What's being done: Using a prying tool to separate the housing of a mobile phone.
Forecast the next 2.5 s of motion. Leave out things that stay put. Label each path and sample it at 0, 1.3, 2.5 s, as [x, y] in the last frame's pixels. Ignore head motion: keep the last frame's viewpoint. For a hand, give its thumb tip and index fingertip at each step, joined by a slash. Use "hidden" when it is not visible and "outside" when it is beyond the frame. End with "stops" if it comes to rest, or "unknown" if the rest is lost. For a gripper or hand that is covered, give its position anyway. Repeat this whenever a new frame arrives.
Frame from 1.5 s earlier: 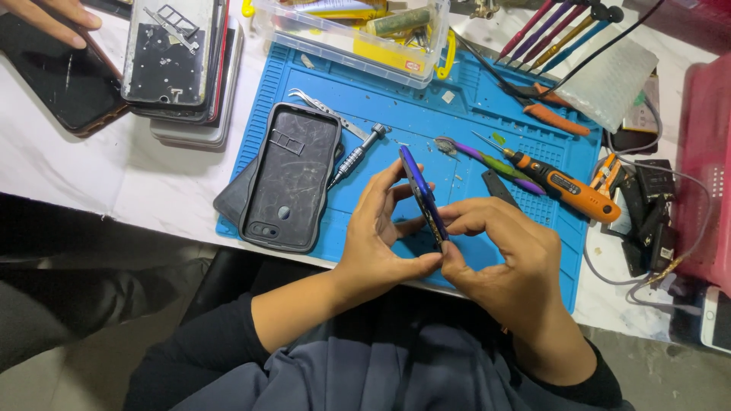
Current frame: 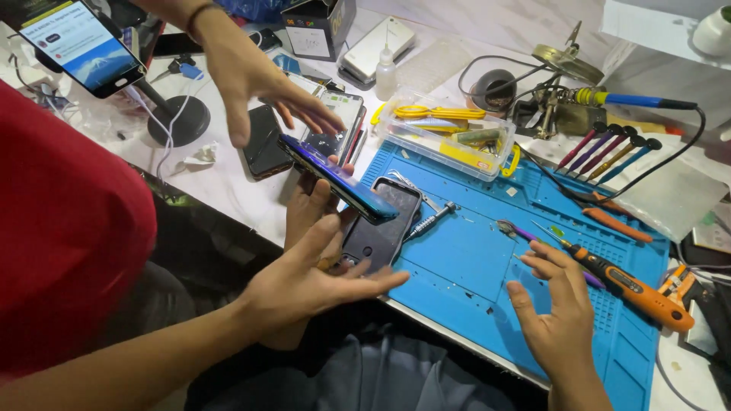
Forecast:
blue smartphone: [337, 179] [286, 114] [286, 114]
left hand: [325, 217]/[392, 267] [373, 163]/[370, 132] [471, 278]/[509, 287]
right hand: [512, 283]/[522, 258] [509, 286]/[520, 264] [465, 294]/[463, 260]

